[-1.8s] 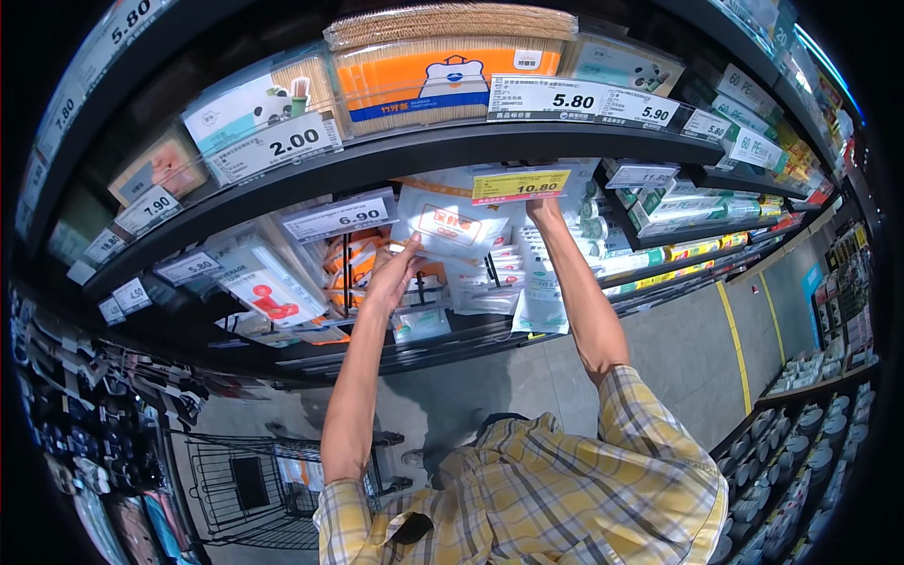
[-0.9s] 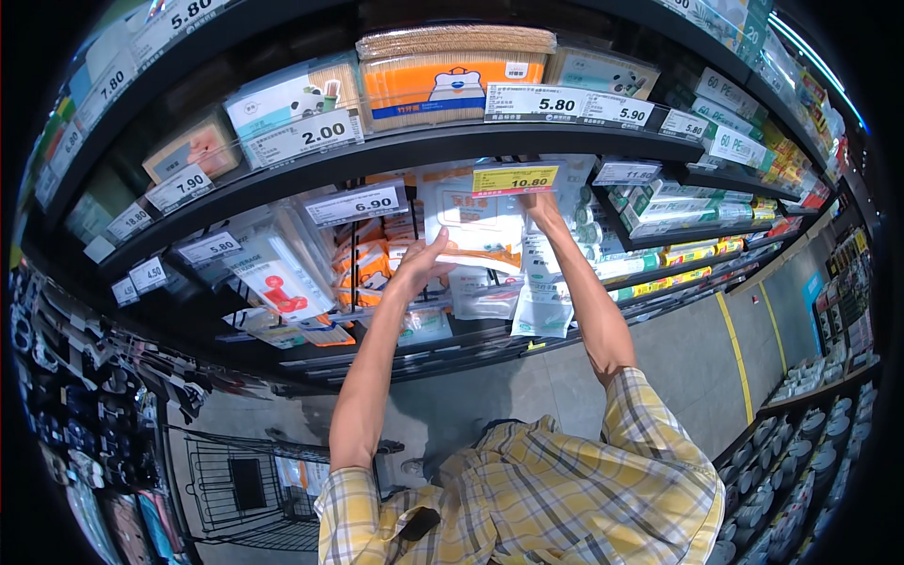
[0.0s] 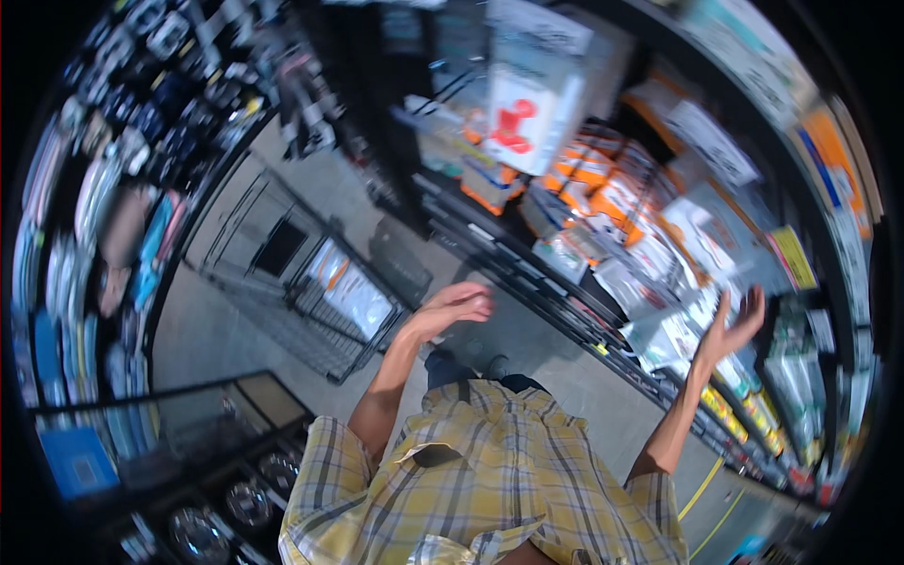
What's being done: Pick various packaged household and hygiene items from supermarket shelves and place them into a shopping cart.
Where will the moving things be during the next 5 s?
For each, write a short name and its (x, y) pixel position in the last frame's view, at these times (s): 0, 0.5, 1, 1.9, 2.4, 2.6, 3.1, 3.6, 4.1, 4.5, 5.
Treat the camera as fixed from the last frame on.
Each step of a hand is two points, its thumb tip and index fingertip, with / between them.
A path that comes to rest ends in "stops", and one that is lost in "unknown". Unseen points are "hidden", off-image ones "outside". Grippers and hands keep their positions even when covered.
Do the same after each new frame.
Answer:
white and yellow food cover pouch: (336, 273) (336, 273) (336, 273) (336, 273) (358, 291) (359, 289) (353, 306) (518, 344) (624, 373) (613, 319) (646, 204)
black wire shopping cart: (301, 273) (293, 284) (311, 301) (337, 314) stops
left hand: (482, 302)/(489, 291) (382, 373)/(356, 359) (394, 392)/(375, 376) (434, 395)/(430, 397) (377, 322)/(386, 326) (380, 322)/(384, 323) (369, 346)/(364, 346) (447, 372)/(443, 363) (528, 372)/(528, 357) (509, 353)/(505, 333) (440, 369)/(437, 358)
right hand: (729, 292)/(757, 289) (596, 344)/(600, 330) (584, 389)/(589, 372) (579, 410)/(583, 394) (613, 467)/(617, 459) (606, 475)/(610, 469) (560, 398)/(564, 386) (504, 368)/(511, 337) (572, 384)/(579, 361) (590, 346)/(593, 323) (640, 242)/(635, 227)

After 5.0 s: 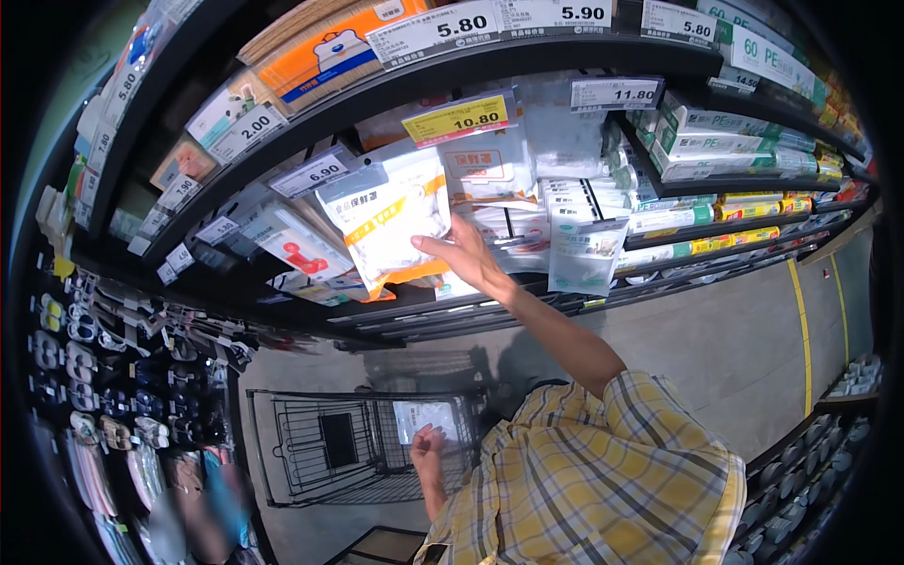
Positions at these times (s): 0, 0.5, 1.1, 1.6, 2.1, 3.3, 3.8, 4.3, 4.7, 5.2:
white and yellow food cover pouch: (391, 218) (402, 223) (389, 221) (360, 218) (354, 214) (367, 174) (378, 171) stops
left hand: (436, 432)/(430, 426) (458, 460)/(451, 457) (454, 462)/(450, 458) (413, 447)/(409, 443) (394, 459)/(389, 456) (427, 466)/(422, 463) (449, 475)/(448, 476) (446, 457)/(440, 457) (474, 428)/(474, 437) (454, 434)/(455, 434)
right hand: (417, 242)/(428, 227) (428, 249)/(428, 237) (420, 251)/(423, 237) (399, 244)/(405, 229) (380, 237)/(393, 221) (387, 195)/(407, 180) (424, 251)/(438, 219) (562, 353)/(557, 343) (695, 397)/(695, 394) (654, 379)/(660, 368)

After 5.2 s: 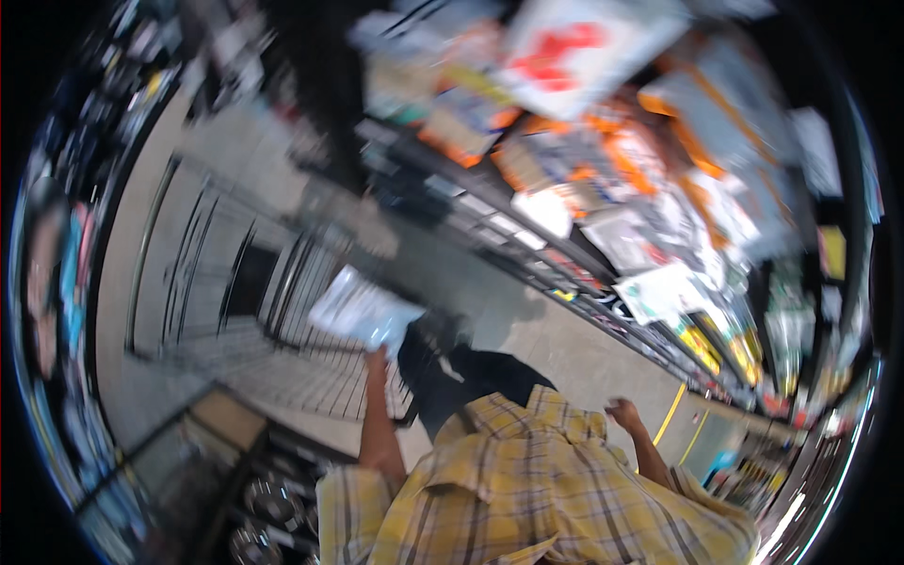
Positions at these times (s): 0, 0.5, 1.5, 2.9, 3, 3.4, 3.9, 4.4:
white translucent PE cover pouch: (363, 312) (386, 340) (694, 311) (744, 305) (744, 304) (738, 312) (743, 319) (743, 327)
left hand: (384, 343)/(380, 341) (380, 391)/(373, 371) (635, 366)/(640, 349) (463, 341)/(457, 323) (462, 341)/(456, 322) (454, 341)/(450, 323) (457, 338)/(453, 321) (465, 337)/(463, 320)
right hand: (605, 409)/(610, 403) (546, 347)/(541, 326) (732, 327)/(727, 312) (786, 312)/(785, 297) (789, 311)/(785, 296) stops

